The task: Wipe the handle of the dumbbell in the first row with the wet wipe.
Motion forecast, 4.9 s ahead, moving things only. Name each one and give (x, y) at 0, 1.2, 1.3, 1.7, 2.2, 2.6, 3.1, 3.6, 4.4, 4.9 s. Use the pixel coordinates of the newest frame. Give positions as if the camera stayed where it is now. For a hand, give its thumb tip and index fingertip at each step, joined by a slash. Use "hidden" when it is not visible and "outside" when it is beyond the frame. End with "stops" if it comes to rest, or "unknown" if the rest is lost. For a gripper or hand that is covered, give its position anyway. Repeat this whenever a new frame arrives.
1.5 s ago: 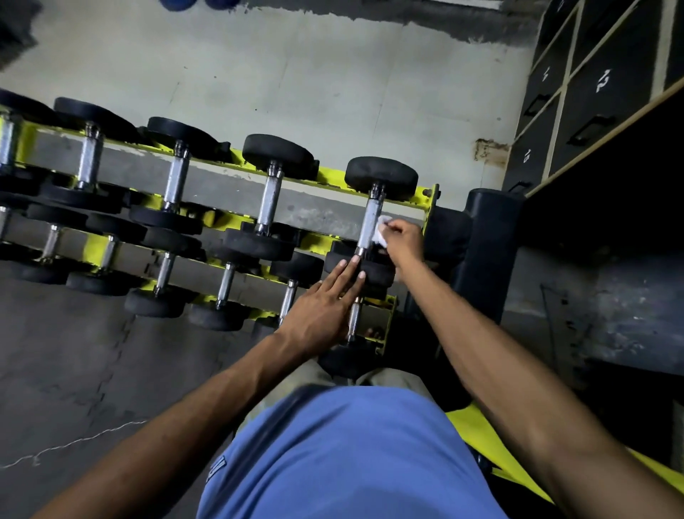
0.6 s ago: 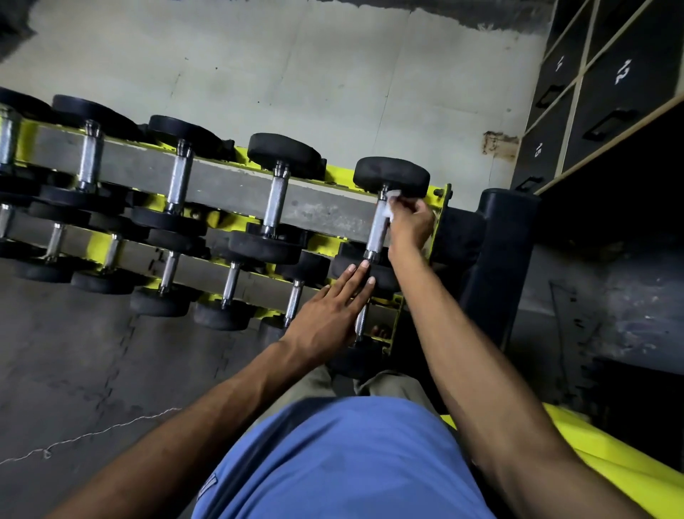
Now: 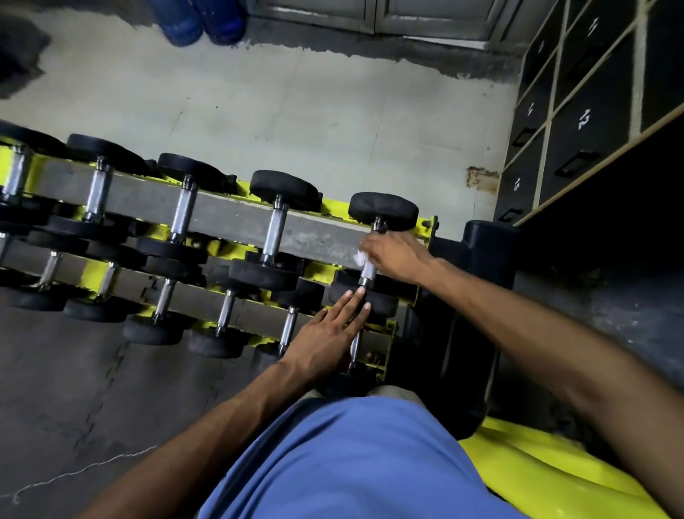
white wet wipe: (362, 258) (358, 279) (366, 277) (366, 236) (364, 231) (390, 234) (360, 261) (354, 279) (377, 278) (364, 229)
left hand: (339, 339)/(367, 297) (343, 340)/(367, 296) (344, 344)/(367, 297) (349, 347)/(368, 297) (338, 339)/(367, 297) (340, 340)/(368, 296) (343, 341)/(367, 296) (344, 342)/(364, 299) (347, 345)/(363, 300) (353, 345)/(364, 299)
right hand: (370, 253)/(365, 253) (365, 280)/(369, 278) (369, 283)/(377, 280) (380, 248)/(371, 241) (388, 238)/(374, 232) (386, 238)/(376, 239) (362, 258)/(360, 255) (363, 270)/(366, 274) (375, 284)/(377, 284) (385, 235)/(372, 227)

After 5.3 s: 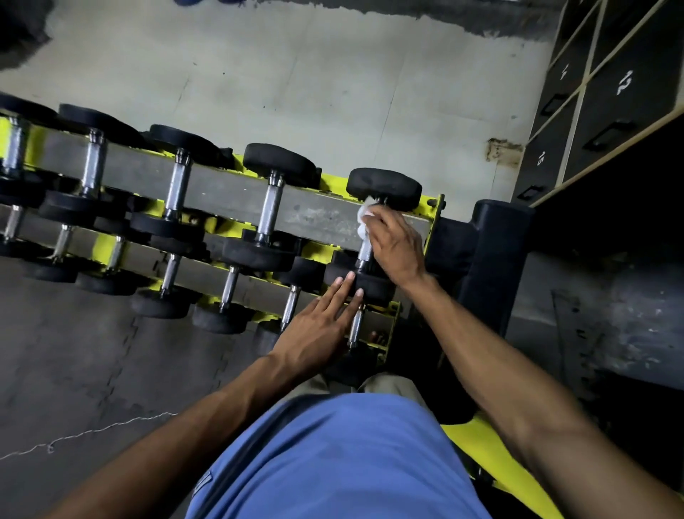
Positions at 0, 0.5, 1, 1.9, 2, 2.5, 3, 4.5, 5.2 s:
white wet wipe: (364, 217) (352, 254) (351, 261) (387, 214) (375, 219) (354, 239) (349, 263) (366, 255) outside
left hand: (340, 334)/(358, 284) (340, 320)/(361, 279) (347, 327)/(359, 279) (342, 332)/(358, 284) (343, 338)/(357, 286) (339, 329)/(360, 280) (347, 329)/(359, 282) (338, 314)/(345, 277) outside
right hand: (370, 230)/(365, 219) (363, 245)/(363, 246) (357, 258)/(356, 260) (390, 212)/(389, 212) (382, 220)/(385, 222) (367, 230)/(366, 230) (358, 253)/(359, 259) (367, 251)/(370, 265) outside

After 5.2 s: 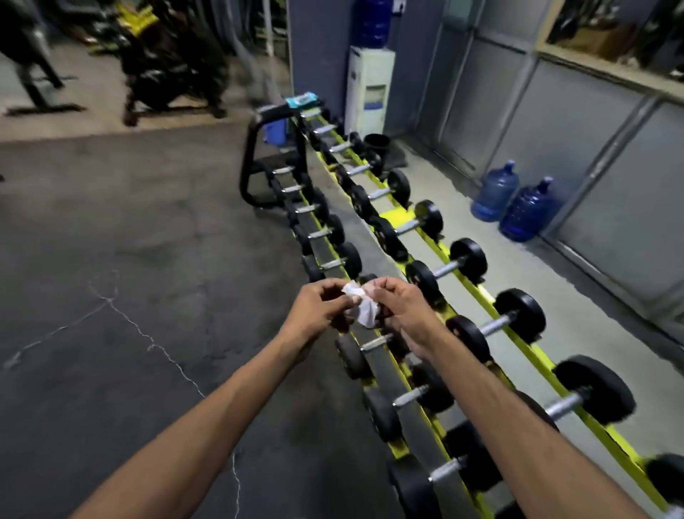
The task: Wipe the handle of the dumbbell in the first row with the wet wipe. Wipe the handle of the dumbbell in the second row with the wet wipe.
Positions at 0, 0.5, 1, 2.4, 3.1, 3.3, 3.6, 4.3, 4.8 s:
white wet wipe: (362, 303) (265, 221) (247, 142) (221, 71) (257, 111) (268, 130) (276, 151) (275, 163) (275, 171)
left hand: (356, 302)/(357, 298) (256, 223)/(262, 216) (239, 136)/(243, 139) (219, 69)/(216, 69) (243, 106)/(243, 105) (248, 126)/(250, 128) (255, 155)/(266, 153) (251, 168)/(264, 155) (249, 169)/(264, 156)
right hand: (366, 290)/(364, 292) (273, 222)/(271, 213) (256, 142)/(253, 136) (221, 68)/(221, 68) (258, 111)/(260, 110) (268, 132)/(268, 129) (278, 152)/(278, 152) (272, 163)/(272, 165) (274, 174)/(274, 169)

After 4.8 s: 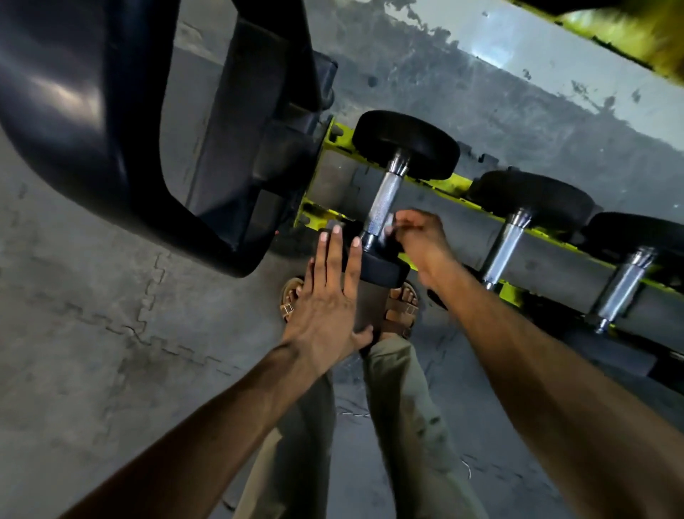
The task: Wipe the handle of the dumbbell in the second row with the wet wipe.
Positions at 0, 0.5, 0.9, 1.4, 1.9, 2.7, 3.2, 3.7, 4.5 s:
white wet wipe: (389, 225) (388, 195) (387, 170) (376, 201) (366, 232) (380, 171) (402, 188) (367, 218) hidden
right hand: (392, 235)/(388, 224) (401, 187)/(400, 179) (406, 200)/(389, 174) (359, 223)/(364, 230) (383, 236)/(374, 232) (398, 198)/(393, 177) (404, 183)/(410, 184) (381, 215)/(370, 208) (359, 232)/(359, 235)

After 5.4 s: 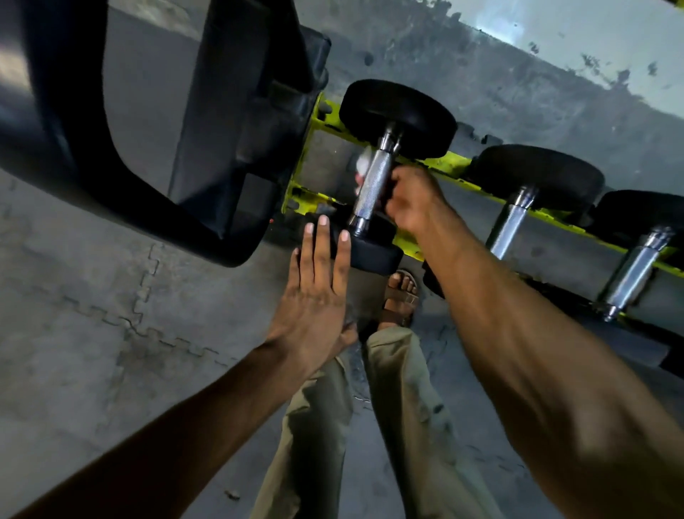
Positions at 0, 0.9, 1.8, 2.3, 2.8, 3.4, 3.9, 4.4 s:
white wet wipe: (364, 163) (378, 158) hidden hidden (381, 203) (370, 142) (363, 166) hidden
left hand: (363, 322)/(334, 233) (357, 324)/(336, 231) (356, 308)/(334, 231) (362, 318)/(334, 232) (364, 318)/(334, 230) (364, 317)/(338, 232) (359, 321)/(335, 232) (355, 310)/(334, 231)
right hand: (384, 178)/(374, 171) (385, 171)/(379, 158) (344, 211)/(347, 219) (360, 218)/(356, 218) (373, 208)/(379, 212) (394, 161)/(383, 152) (375, 168)/(372, 157) (343, 204)/(353, 215)

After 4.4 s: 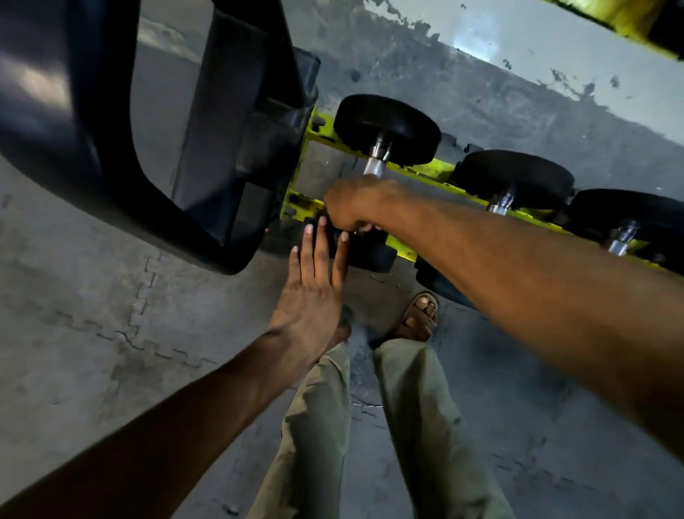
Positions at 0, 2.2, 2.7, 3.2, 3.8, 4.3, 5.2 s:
white wet wipe: hidden hidden (370, 223) (364, 152) (359, 156) (361, 181) (364, 224)
left hand: (354, 307)/(333, 231) (348, 311)/(350, 243) (341, 301)/(350, 235) (348, 304)/(349, 236) (346, 307)/(351, 235) (350, 305)/(349, 235) (353, 310)/(348, 236)

